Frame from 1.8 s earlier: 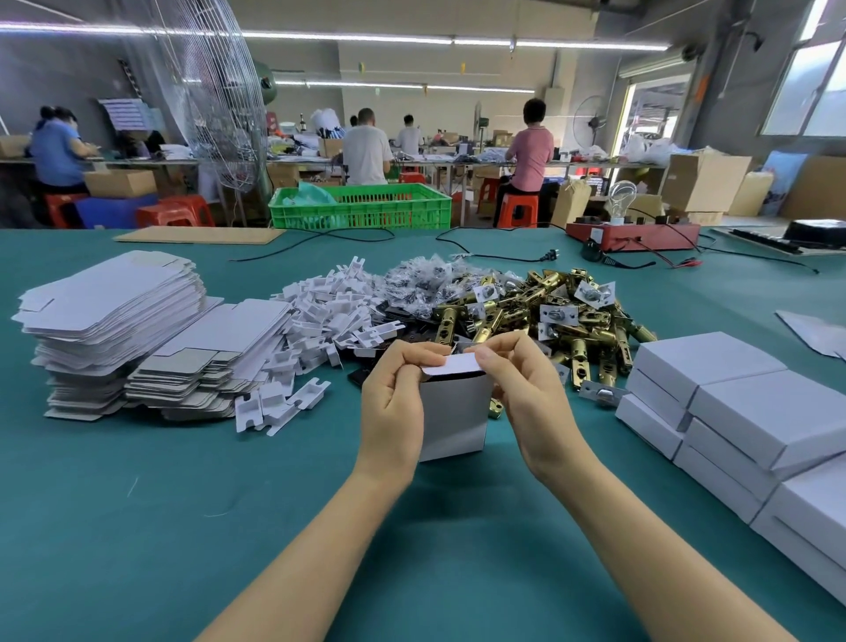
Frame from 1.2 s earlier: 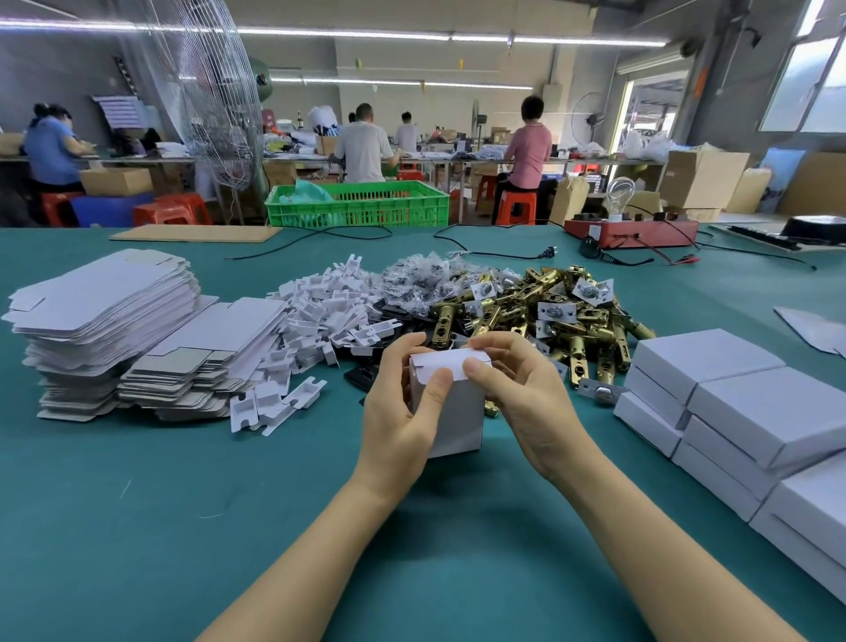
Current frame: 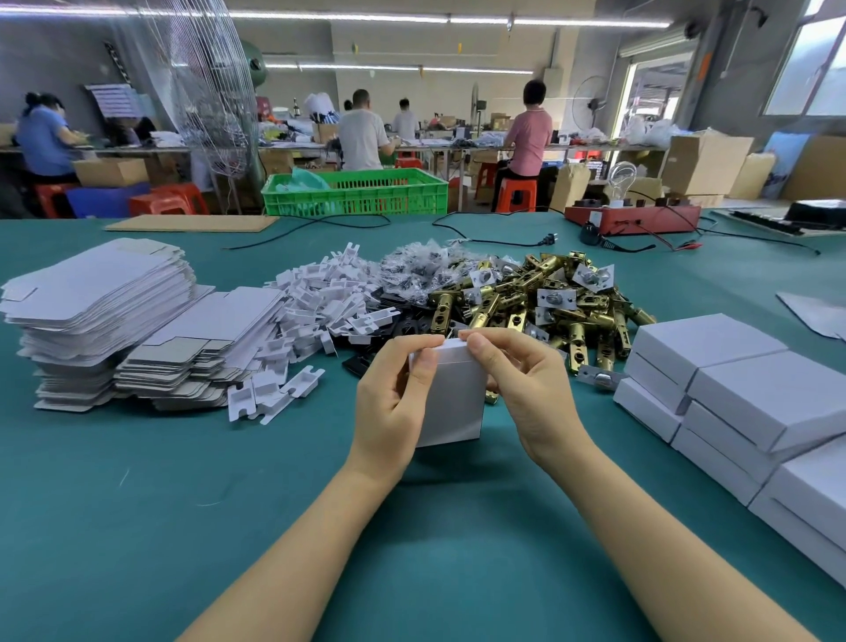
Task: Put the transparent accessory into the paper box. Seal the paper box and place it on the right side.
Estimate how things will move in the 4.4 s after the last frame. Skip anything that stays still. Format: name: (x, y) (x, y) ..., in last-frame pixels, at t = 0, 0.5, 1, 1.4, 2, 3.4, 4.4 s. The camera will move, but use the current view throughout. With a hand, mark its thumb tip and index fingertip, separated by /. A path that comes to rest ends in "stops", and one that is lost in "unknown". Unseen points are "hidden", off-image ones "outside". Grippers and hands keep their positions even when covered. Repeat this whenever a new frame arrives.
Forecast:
white paper box: (449, 393) (450, 395) (448, 389) (438, 390) (488, 372) outside outside
left hand: (429, 352)/(446, 343) (432, 356)/(445, 348) (450, 367)/(422, 334) (456, 371)/(432, 363) (413, 345)/(438, 375) (444, 372)/(454, 395) (435, 381)/(446, 391)
right hand: (472, 335)/(458, 338) (471, 343)/(458, 342) (477, 336)/(459, 335) (452, 364)/(457, 340) (507, 357)/(497, 374) outside (515, 370)/(514, 388)

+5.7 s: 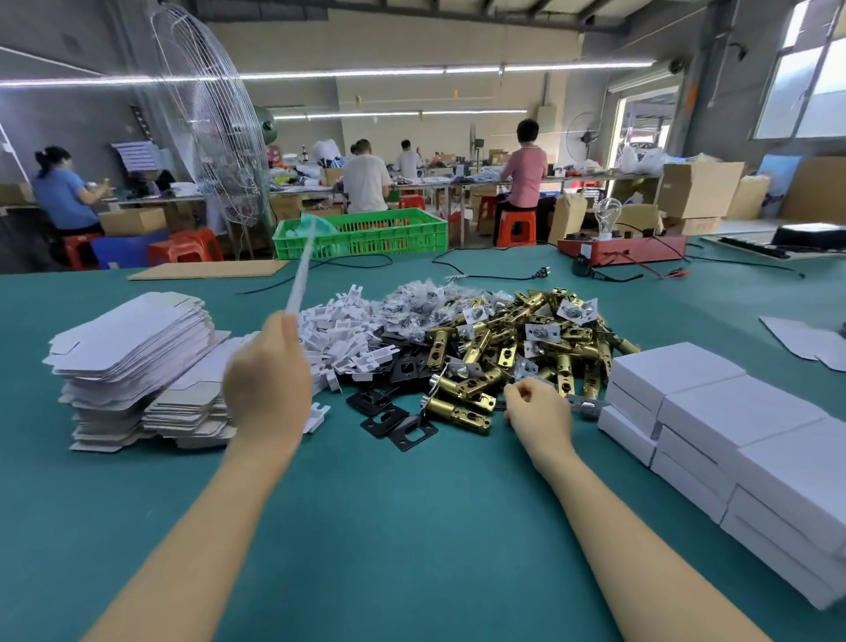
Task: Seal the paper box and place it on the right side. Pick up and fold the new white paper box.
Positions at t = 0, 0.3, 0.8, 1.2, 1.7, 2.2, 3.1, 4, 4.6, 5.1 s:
white paper box: (300, 281) (465, 349) (464, 370) (461, 374) (467, 371) (475, 362) (439, 363) (452, 374) (448, 392) (463, 397)
left hand: (277, 316)/(282, 334) (439, 408)/(431, 389) (427, 417)/(387, 366) (437, 428)/(421, 365) (438, 422)/(409, 365) (475, 427)/(448, 376) (450, 388)/(402, 352) (428, 388)/(432, 379) (454, 396)/(408, 353) (455, 397)/(439, 344)
right hand: (511, 385)/(506, 405) (487, 362)/(477, 411) (485, 379)/(481, 359) (472, 382)/(476, 357) (460, 372)/(487, 354) (448, 366)/(491, 358) (454, 363)/(458, 344) (478, 345)/(475, 353) (456, 350)/(450, 338) (498, 347)/(472, 356)

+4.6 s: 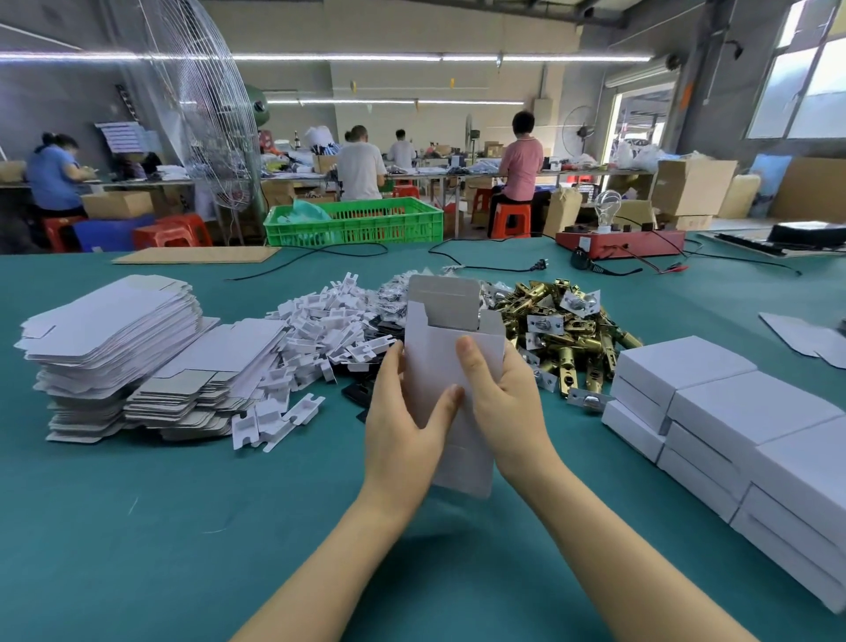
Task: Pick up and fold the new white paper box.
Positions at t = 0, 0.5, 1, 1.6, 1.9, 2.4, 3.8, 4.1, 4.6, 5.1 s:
white paper box: (451, 384) (468, 389) (467, 394) (467, 397) (468, 398) (466, 406) (440, 423) (444, 424) (442, 427) (442, 431)
left hand: (456, 388)/(408, 342) (459, 388)/(445, 332) (444, 384)/(454, 346) (454, 382)/(448, 339) (451, 382)/(446, 341) (449, 380)/(441, 337) (415, 343)/(425, 336) (418, 343)/(424, 342) (413, 343)/(425, 345) (409, 344)/(426, 348)
right hand: (461, 340)/(454, 326) (505, 336)/(476, 347) (510, 330)/(464, 338) (498, 330)/(500, 334) (494, 342)/(483, 309) (498, 329)/(480, 330) (461, 337)/(449, 335) (458, 341)/(453, 339) (452, 341)/(451, 342) (448, 341)/(447, 344)

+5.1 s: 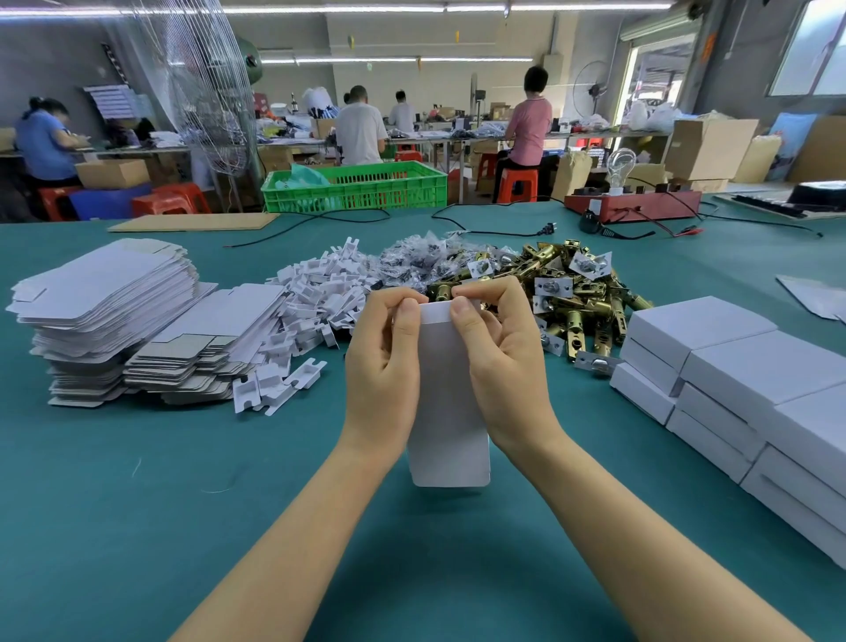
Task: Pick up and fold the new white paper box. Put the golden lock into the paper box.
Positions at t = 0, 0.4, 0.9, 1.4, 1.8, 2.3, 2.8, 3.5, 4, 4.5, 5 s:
white paper box: (447, 392) (446, 391) (449, 392) (458, 398) (376, 363) (474, 354) (472, 354) (440, 354) (438, 348) (443, 347) (451, 350)
golden lock latch: hidden hidden hidden hidden hidden hidden hidden hidden hidden (515, 267) (598, 223)
left hand: (412, 302)/(429, 305) (418, 305)/(428, 303) (428, 306)/(440, 314) (447, 323)/(452, 319) (308, 299)/(308, 296) (475, 362)/(465, 319) (476, 386)/(443, 328) (461, 392)/(438, 352) (460, 383)/(437, 361) (460, 381)/(433, 362) (467, 399)/(459, 355)
right hand: (453, 299)/(452, 301) (445, 302)/(447, 298) (458, 293)/(468, 310) (464, 287)/(473, 311) (432, 331)/(456, 366) (473, 318)/(460, 332) (470, 330)/(498, 282) (562, 307)/(552, 313) (534, 249)/(541, 247) (540, 261)/(516, 261) (601, 194)/(621, 192)

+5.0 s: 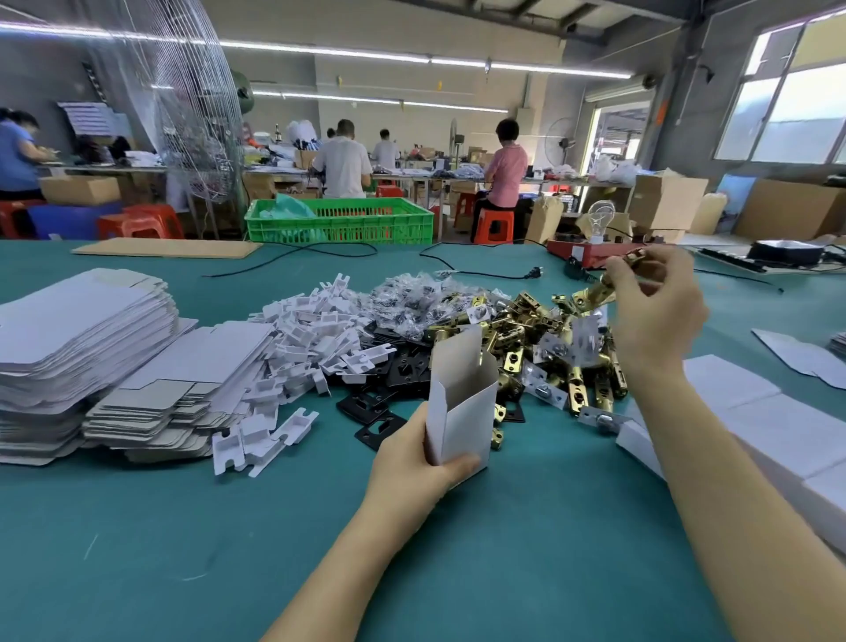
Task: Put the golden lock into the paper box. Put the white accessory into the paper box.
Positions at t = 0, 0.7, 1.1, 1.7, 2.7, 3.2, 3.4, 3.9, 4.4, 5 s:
white paper box: (463, 408) (464, 411) (465, 411) (463, 414) hidden hidden hidden (467, 415) (476, 423) (470, 427)
golden lock latch: (611, 281) (485, 344) (484, 367) hidden hidden hidden hidden hidden hidden hidden
golden lock latch: (584, 334) (582, 462) stops
white plastic accessory: (295, 426) (295, 426) (295, 426) (295, 426) (295, 426) (288, 428) (282, 420) (466, 317) (503, 373) (473, 405)
right hand: (615, 253)/(632, 251) (503, 298)/(515, 310) (478, 320)/(512, 322) (464, 363)/(494, 360) unknown

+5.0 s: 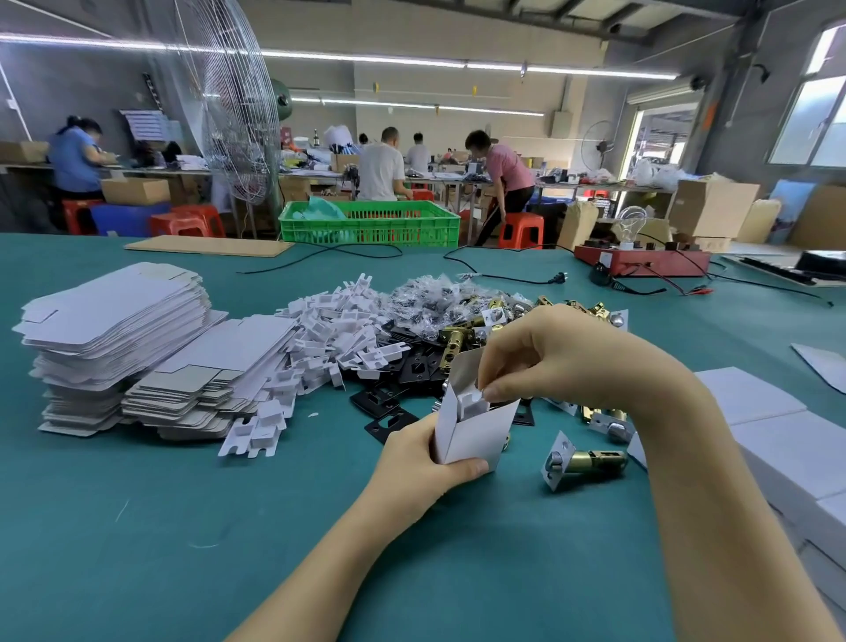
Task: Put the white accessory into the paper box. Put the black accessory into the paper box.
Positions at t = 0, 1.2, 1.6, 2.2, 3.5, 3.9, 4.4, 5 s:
white paper box: (473, 426) hidden hidden (469, 422) (475, 416) (474, 408) (472, 409) (471, 418)
black metal plate: (390, 425) hidden hidden (391, 301) (526, 353) (514, 320) (499, 304) (478, 374)

